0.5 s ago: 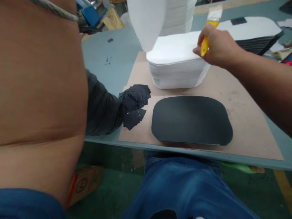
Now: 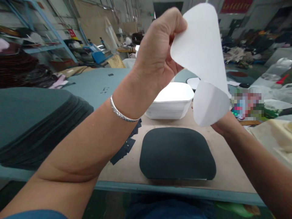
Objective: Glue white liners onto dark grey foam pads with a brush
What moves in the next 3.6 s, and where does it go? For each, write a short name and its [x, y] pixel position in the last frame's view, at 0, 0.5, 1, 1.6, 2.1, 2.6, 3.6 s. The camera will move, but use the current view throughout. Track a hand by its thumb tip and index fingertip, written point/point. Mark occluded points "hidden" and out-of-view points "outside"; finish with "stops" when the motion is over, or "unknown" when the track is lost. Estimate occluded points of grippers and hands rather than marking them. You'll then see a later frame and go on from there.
yellow-handled glue brush: [203, 100] [227, 119] [221, 143] [220, 145] [220, 146] [217, 145] [216, 138]
white oval liner: [205, 64] [179, 106] [179, 152] [178, 152] [178, 154] [177, 152] [178, 151]
left hand: [172, 36]/[198, 39] [152, 92]/[147, 95] [147, 145]/[144, 151] [148, 146]/[144, 152] [147, 145]/[144, 152] [148, 146]/[144, 152] [176, 156]/[175, 139]
right hand: [204, 103]/[204, 106] [214, 120]/[220, 117] [209, 148]/[214, 148] [208, 150]/[211, 150] [208, 153]/[213, 151] [207, 148]/[210, 148] [205, 148]/[204, 145]

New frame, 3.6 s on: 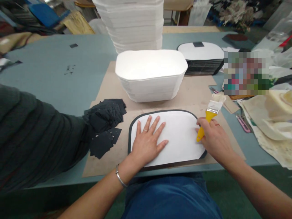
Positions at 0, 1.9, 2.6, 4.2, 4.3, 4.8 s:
yellow-handled glue brush: [209, 117] hidden [202, 115] [177, 22] [139, 28] [119, 33]
white oval liner: [168, 137] [114, 199] hidden hidden hidden hidden
left hand: [166, 141]/[165, 124] outside [110, 143]/[119, 137] [159, 96]/[158, 84] [163, 91]/[161, 77] [162, 87]/[159, 77]

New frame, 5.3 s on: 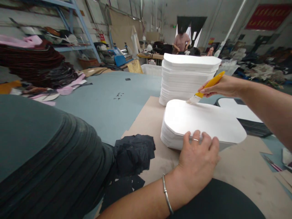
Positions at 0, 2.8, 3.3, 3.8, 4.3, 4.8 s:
yellow-handled glue brush: [206, 88] [235, 122] [254, 148] outside outside outside
white oval liner: [203, 120] hidden outside [279, 163] outside outside
right hand: [201, 92]/[200, 91] [222, 134]/[225, 128] [231, 143]/[229, 136] outside outside outside

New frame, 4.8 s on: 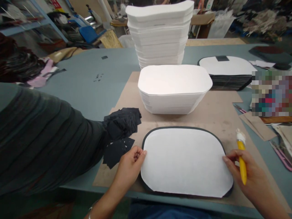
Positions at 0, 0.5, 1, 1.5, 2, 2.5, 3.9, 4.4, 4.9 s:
yellow-handled glue brush: [242, 156] [239, 154] [240, 151] [241, 149] [239, 154] [235, 151] [208, 128] [207, 135] [205, 144]
white oval liner: [185, 162] [184, 161] [186, 161] [187, 162] [184, 164] [187, 162] [177, 161] stops
left hand: [147, 152]/[143, 159] [148, 151]/[143, 159] [148, 152]/[144, 158] [151, 154]/[145, 158] [151, 153]/[145, 156] [174, 154]/[170, 136] [171, 157]/[172, 147] [114, 159]/[115, 156] [111, 160]/[115, 161]
right hand: [224, 160]/[228, 157] [224, 157]/[227, 157] [224, 160]/[232, 156] [225, 158]/[231, 152] [223, 160]/[227, 151] [224, 158]/[223, 154] [195, 126]/[198, 132] unknown

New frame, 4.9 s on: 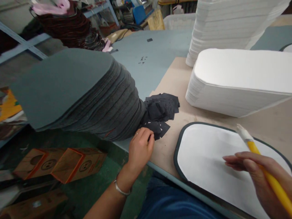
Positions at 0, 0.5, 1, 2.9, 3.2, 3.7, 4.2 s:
yellow-handled glue brush: [286, 160] [286, 172] outside [206, 154] [157, 82] outside outside
dark grey foam pad: [59, 82] [59, 82] [59, 82] [29, 66] [64, 86] [176, 150] [245, 190]
small black fabric patch: [147, 129] [237, 161] [241, 149] [233, 139] stops
left hand: [153, 135]/[155, 137] [224, 157]/[218, 143] [236, 142]/[231, 137] [24, 89]/[41, 100] [109, 130]/[114, 129] unknown

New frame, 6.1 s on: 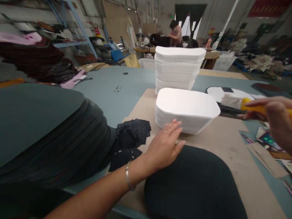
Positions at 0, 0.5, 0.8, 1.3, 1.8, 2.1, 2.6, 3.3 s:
yellow-handled glue brush: [255, 106] [167, 87] [170, 77] [186, 78] [227, 85] [232, 100] [183, 101] [241, 95]
left hand: [183, 142]/[183, 130] [196, 127]/[191, 118] [196, 126]/[191, 117] [197, 127]/[193, 118] [195, 126]/[193, 117] [197, 120]/[191, 118] [182, 83]/[178, 99] [187, 103]/[182, 105]
right hand: [265, 106]/[249, 107] [158, 83]/[162, 89] [165, 73]/[167, 77] [182, 81]/[182, 80] [219, 87]/[223, 89] [228, 102]/[229, 106] [175, 102]/[177, 105] [232, 95]/[233, 98]

